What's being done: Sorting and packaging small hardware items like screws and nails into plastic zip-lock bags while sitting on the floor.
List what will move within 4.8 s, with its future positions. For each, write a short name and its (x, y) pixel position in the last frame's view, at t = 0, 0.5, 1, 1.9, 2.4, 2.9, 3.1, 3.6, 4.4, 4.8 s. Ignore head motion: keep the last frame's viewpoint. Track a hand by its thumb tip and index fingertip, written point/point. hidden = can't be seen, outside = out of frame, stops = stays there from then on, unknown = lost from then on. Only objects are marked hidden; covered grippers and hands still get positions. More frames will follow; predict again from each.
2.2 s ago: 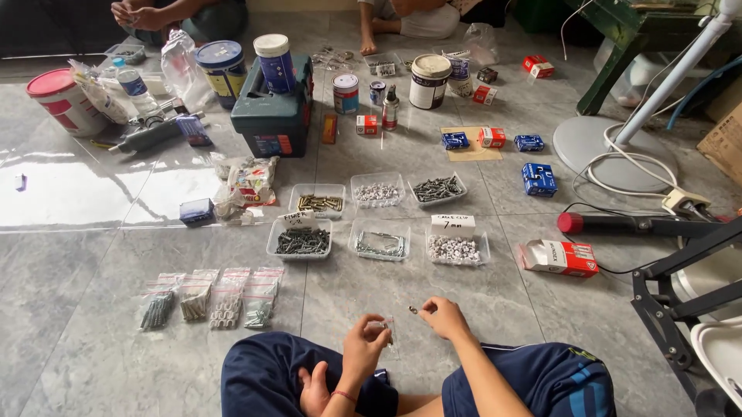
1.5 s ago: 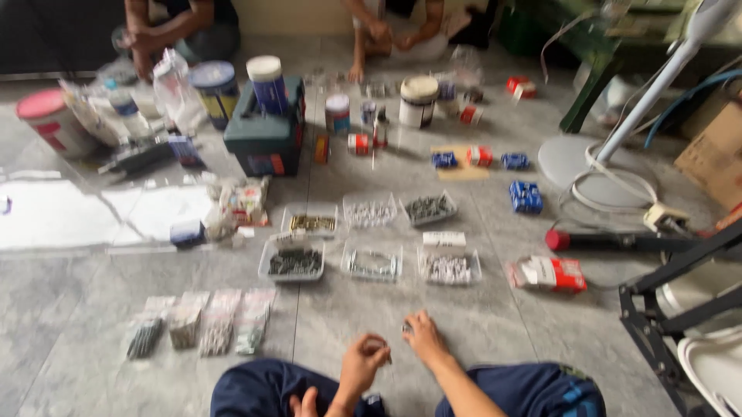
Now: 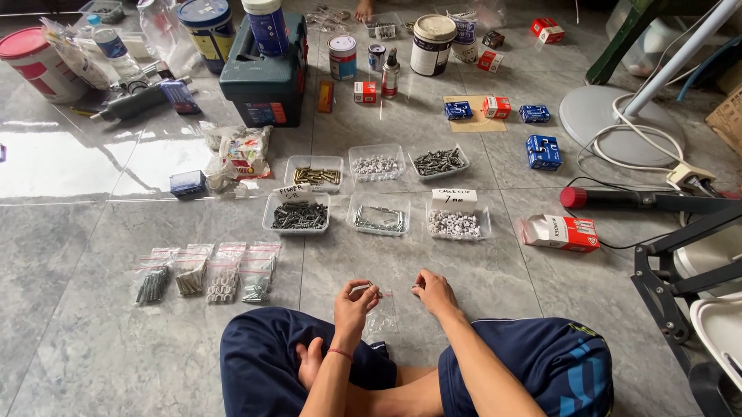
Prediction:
brass sleeve anchor bolt: (369, 291) (365, 287) (374, 294) (375, 295) (375, 293) (377, 295) (378, 295) (377, 295) (378, 295) (383, 298)
right hand: (413, 291)/(417, 285) (415, 290)/(417, 291) (389, 299)/(392, 297) (389, 299)/(391, 296) (389, 297)/(397, 290) (381, 300)/(390, 296) (380, 299)/(389, 295) (381, 299)/(386, 295) (383, 296)/(390, 307) (387, 291)/(390, 308)

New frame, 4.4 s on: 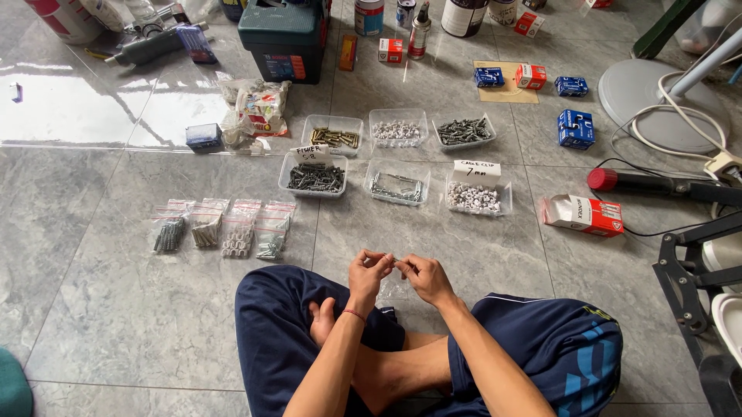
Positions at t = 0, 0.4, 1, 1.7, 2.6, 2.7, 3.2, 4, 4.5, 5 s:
brass sleeve anchor bolt: (391, 262) (395, 264) (390, 261) (392, 261) (394, 263) (394, 261) (395, 262) (397, 257) (416, 258) (413, 262)
left hand: (391, 254)/(384, 256) (394, 256)/(386, 256) (394, 256)/(387, 256) (394, 256)/(387, 256) (394, 257)/(387, 255) (394, 256)/(387, 254) (395, 256)/(389, 254) (394, 255)/(389, 248) (398, 272)/(402, 267) (401, 280)/(404, 274)
right hand: (396, 263)/(402, 274) (400, 258)/(402, 275) (395, 267)/(400, 277) (397, 261)/(401, 279) (397, 267)/(404, 280) (396, 265)/(406, 277) (397, 261)/(400, 279) (403, 254)/(403, 273) (414, 268)/(425, 278) (411, 273)/(425, 282)

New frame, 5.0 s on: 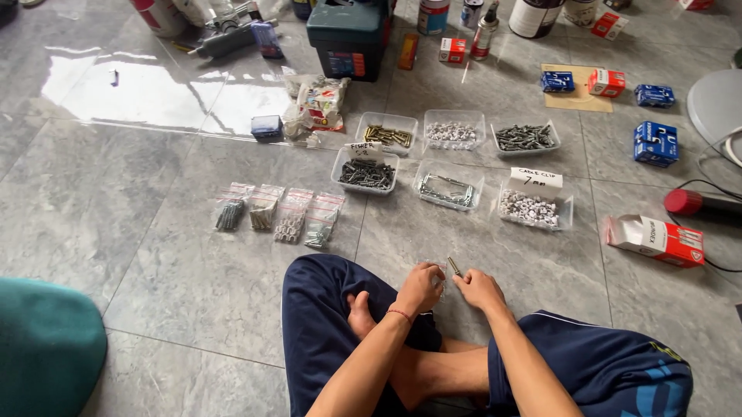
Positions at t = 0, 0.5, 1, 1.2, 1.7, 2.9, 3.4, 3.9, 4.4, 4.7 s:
small clear zip-lock bag: (439, 281) (432, 275) (427, 270) stops
left hand: (440, 285)/(444, 279) (432, 280)/(437, 273) (422, 271)/(425, 263) (401, 247)/(401, 241) (412, 241)/(419, 242) (413, 243)/(415, 242) (413, 245)/(417, 241) (414, 243)/(417, 242) (412, 247)/(417, 242) (411, 249)/(418, 243)
right hand: (451, 279)/(465, 290) (453, 276)/(462, 290) (452, 273)/(460, 289) (451, 273)/(462, 290) (449, 205)/(449, 209) (389, 137)/(385, 133) (382, 143)/(382, 139) (380, 128)/(377, 127) (387, 141)/(389, 140) (384, 138)/(386, 143)

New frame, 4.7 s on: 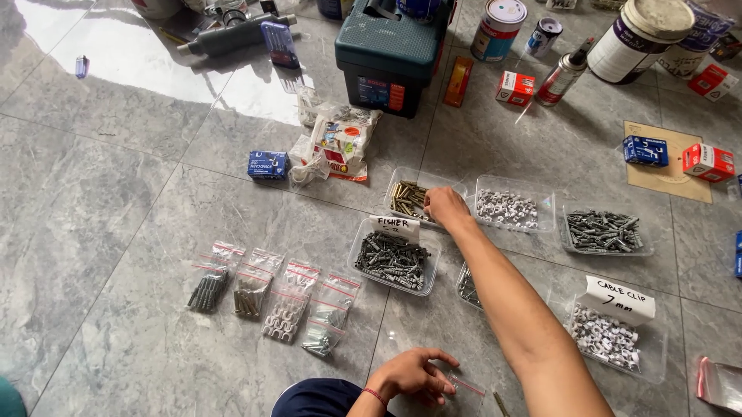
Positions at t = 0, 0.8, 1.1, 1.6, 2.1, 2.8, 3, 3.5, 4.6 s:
brass anchor bolt: hidden hidden hidden hidden (503, 294) (549, 414) (555, 415) outside outside
left hand: (450, 388)/(457, 370) (448, 383)/(459, 371) (447, 382)/(458, 371) (452, 385)/(456, 369) (454, 390)/(458, 369) (425, 396)/(427, 380) outside/(441, 404) outside outside
right hand: (423, 208)/(425, 216) (430, 211)/(430, 212) (420, 219)/(422, 218) (420, 215)/(423, 210) (500, 303)/(499, 303) outside outside outside outside/(552, 410)

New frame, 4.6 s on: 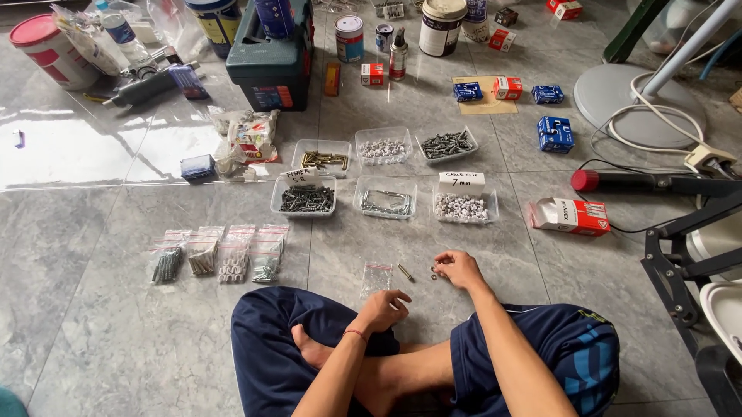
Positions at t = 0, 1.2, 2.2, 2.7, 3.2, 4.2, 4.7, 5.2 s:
brass anchor bolt: (441, 262) (398, 273) (401, 269) (397, 271) (398, 273) (390, 281) stops
left hand: (405, 314)/(411, 301) (401, 280)/(398, 272) (395, 275)/(393, 271) (391, 274)/(388, 270) (394, 275)/(390, 272) (389, 274)/(387, 265) stops
right hand: (439, 267)/(434, 259) (416, 260)/(418, 261) (415, 259)/(421, 255) (407, 266)/(414, 259) (410, 265)/(416, 259) (465, 217)/(468, 213) unknown

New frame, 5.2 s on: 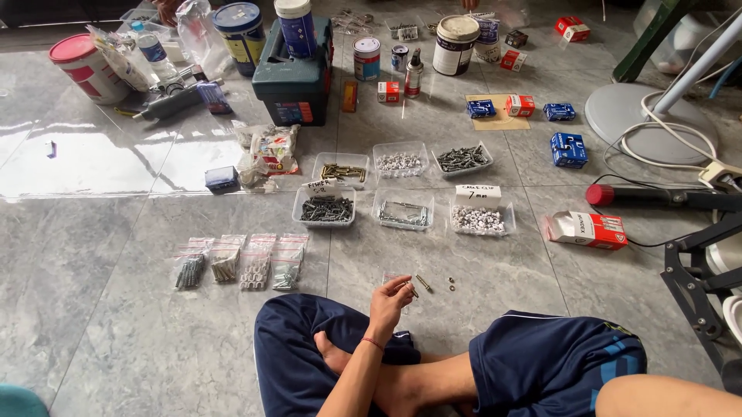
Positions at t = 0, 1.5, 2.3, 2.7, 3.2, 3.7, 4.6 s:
small metal washer: (452, 288) (452, 288) (452, 288) (452, 288) (454, 288) (425, 294) (417, 290)

